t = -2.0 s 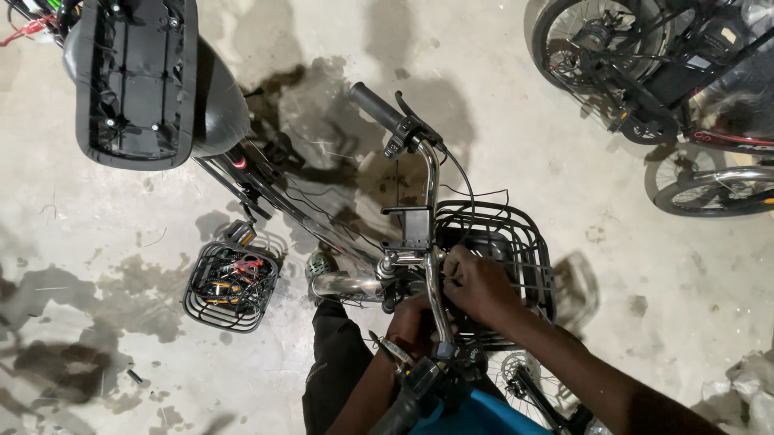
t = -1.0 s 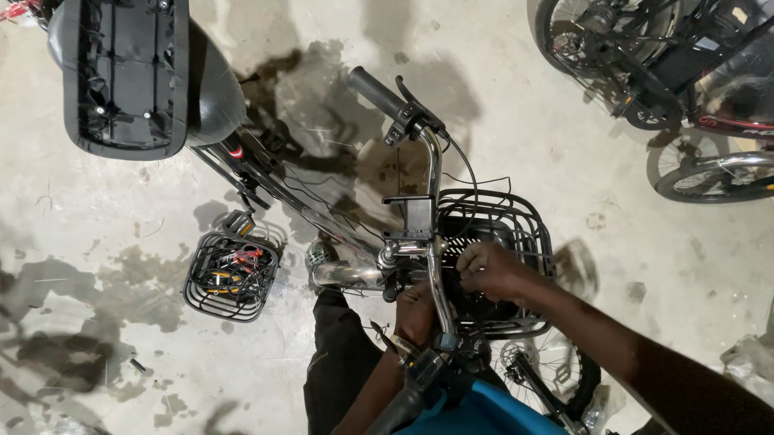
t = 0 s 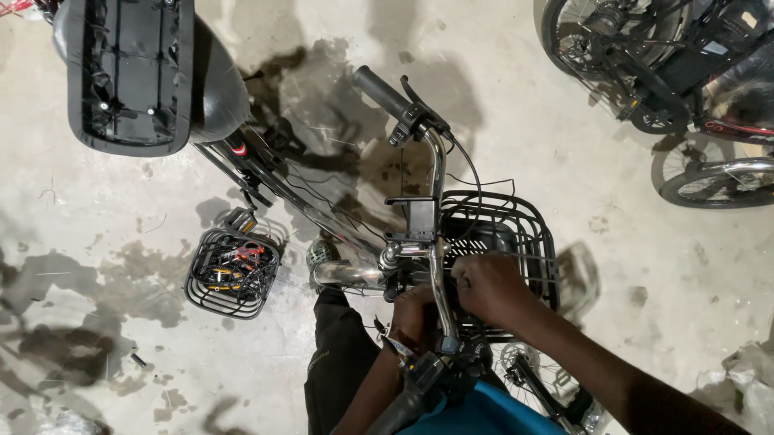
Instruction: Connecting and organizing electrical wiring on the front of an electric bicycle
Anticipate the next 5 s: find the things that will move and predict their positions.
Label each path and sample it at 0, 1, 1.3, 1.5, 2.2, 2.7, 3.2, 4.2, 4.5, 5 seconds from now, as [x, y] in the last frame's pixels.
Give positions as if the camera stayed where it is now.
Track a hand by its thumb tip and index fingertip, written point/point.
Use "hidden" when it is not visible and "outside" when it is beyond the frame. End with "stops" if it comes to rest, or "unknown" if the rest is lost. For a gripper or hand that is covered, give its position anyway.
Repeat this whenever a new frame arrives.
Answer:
left hand: [442, 296]/[447, 299] [440, 293]/[446, 289] [443, 298]/[448, 296] [450, 291]/[453, 286] [444, 288]/[446, 287] [446, 292]/[450, 292] [454, 308]/[464, 306] [455, 303]/[453, 292] stops

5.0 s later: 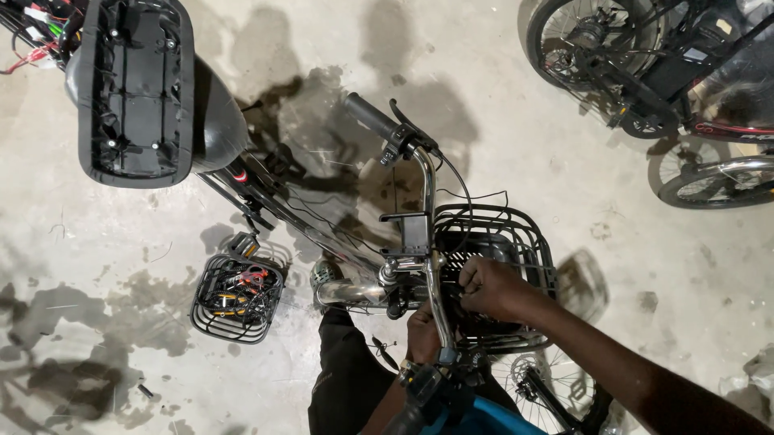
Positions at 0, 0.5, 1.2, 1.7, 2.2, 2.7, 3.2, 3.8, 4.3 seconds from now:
left hand: [450, 316]/[451, 308] [451, 315]/[453, 312] [448, 312]/[450, 307] [452, 321]/[454, 321] [457, 326]/[456, 331] [450, 330]/[452, 336] [454, 329]/[460, 322] [438, 309]/[439, 305] [450, 310]/[455, 301]
right hand: [463, 305]/[462, 287] [466, 303]/[471, 300] [461, 316]/[460, 316] [469, 311]/[459, 302] [469, 314]/[463, 307] [465, 316]/[463, 308] [453, 295]/[454, 292] [442, 293]/[442, 282] [452, 313]/[455, 294]

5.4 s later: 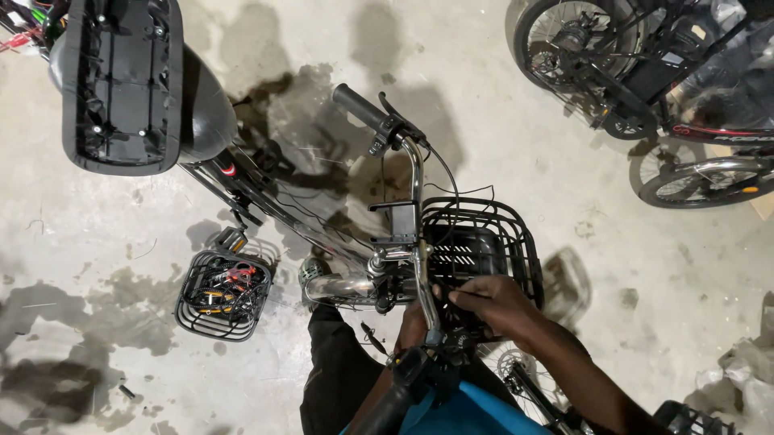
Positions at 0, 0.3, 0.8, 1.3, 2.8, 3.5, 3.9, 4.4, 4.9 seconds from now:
black electrical wire bundle: [444, 298] [441, 297] [444, 297] [441, 295] [440, 290] [439, 282] [437, 281] [435, 282] [438, 288]
left hand: [437, 300]/[446, 299] [440, 302]/[451, 297] [434, 290]/[438, 290] [444, 295]/[444, 280] [444, 290]/[445, 286] [445, 276]/[446, 285] [426, 268]/[427, 275] [412, 276]/[414, 282] [409, 290]/[411, 295]
right hand: [453, 295]/[453, 294] [450, 293]/[448, 293] [445, 287]/[446, 292] [439, 280]/[438, 281] [443, 286]/[443, 270] [443, 281]/[441, 270] stops

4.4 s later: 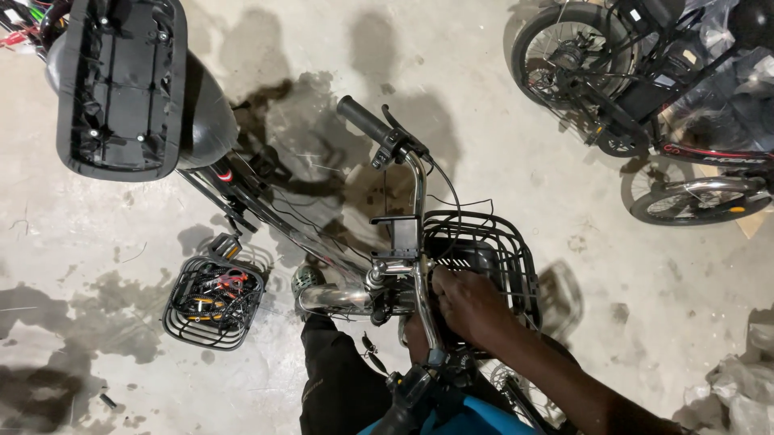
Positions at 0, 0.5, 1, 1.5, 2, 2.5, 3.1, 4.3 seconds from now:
black electrical wire bundle: [434, 301] [437, 307] [439, 306] [444, 300] [441, 304] [447, 307] [442, 310] [442, 314]
left hand: [410, 293]/[411, 298] [406, 307]/[408, 312] [436, 309]/[438, 313] [443, 308]/[445, 312] [453, 311]/[450, 317] [444, 311]/[455, 310] [454, 321]/[461, 319] [439, 326]/[448, 338]
right hand: [446, 301]/[440, 292] [447, 301]/[442, 293] [445, 300]/[445, 294] [451, 311]/[452, 289] [449, 304]/[451, 300] [460, 312]/[456, 308] [450, 309]/[447, 303] [449, 317]/[449, 318]

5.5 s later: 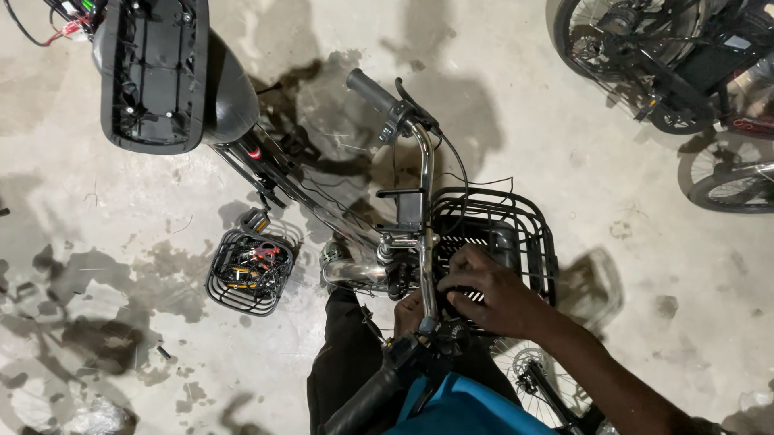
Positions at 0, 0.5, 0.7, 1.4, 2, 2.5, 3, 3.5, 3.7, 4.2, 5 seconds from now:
black electrical wire bundle: [443, 296] [442, 296] [442, 296] [442, 294] [438, 292] [448, 294] [443, 294] [443, 288] [444, 293] [438, 292] [425, 269]
left hand: [438, 297]/[435, 309] [440, 294]/[438, 308] [443, 289]/[442, 304] [444, 296]/[439, 304] [430, 298]/[433, 286] [432, 313]/[441, 308] [445, 285]/[443, 291] [439, 283]/[442, 282] [429, 286]/[438, 277] [407, 280]/[418, 272] [418, 254]/[422, 257]
right hand: [452, 301]/[449, 296] [451, 298]/[444, 291] [452, 299]/[445, 296] [462, 292]/[448, 295] [446, 302]/[447, 309] [467, 291]/[464, 295] [454, 282]/[440, 287] [452, 281]/[447, 276] [452, 282]/[449, 289] [444, 280]/[439, 289] [438, 267]/[435, 265]

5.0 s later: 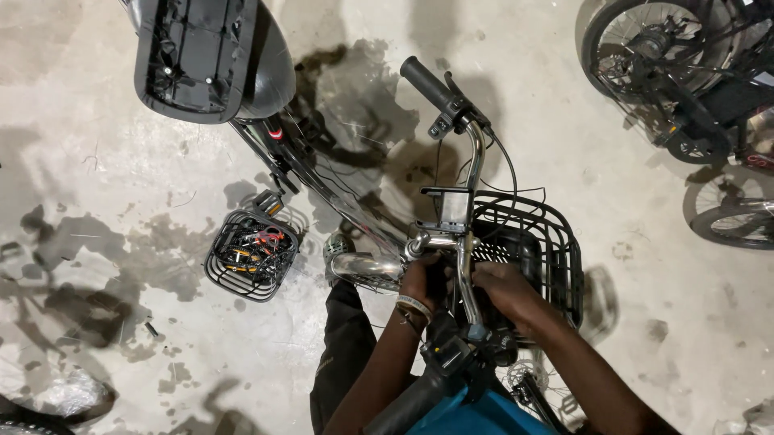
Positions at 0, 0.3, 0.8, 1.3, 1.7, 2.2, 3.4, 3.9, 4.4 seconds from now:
left hand: [444, 256]/[446, 259] [445, 254]/[446, 253] [445, 256]/[443, 265] [447, 259]/[446, 269] [455, 263]/[445, 269] [445, 257]/[446, 269] [456, 252]/[456, 254] [454, 247]/[453, 254] [459, 273]/[446, 272]
right hand: [473, 272]/[467, 269] [466, 262]/[463, 259] [465, 267]/[452, 270] [462, 260]/[452, 259] [457, 268]/[456, 269] [455, 260]/[453, 263] [465, 263]/[464, 261] [461, 267]/[458, 258] [479, 273]/[470, 275]

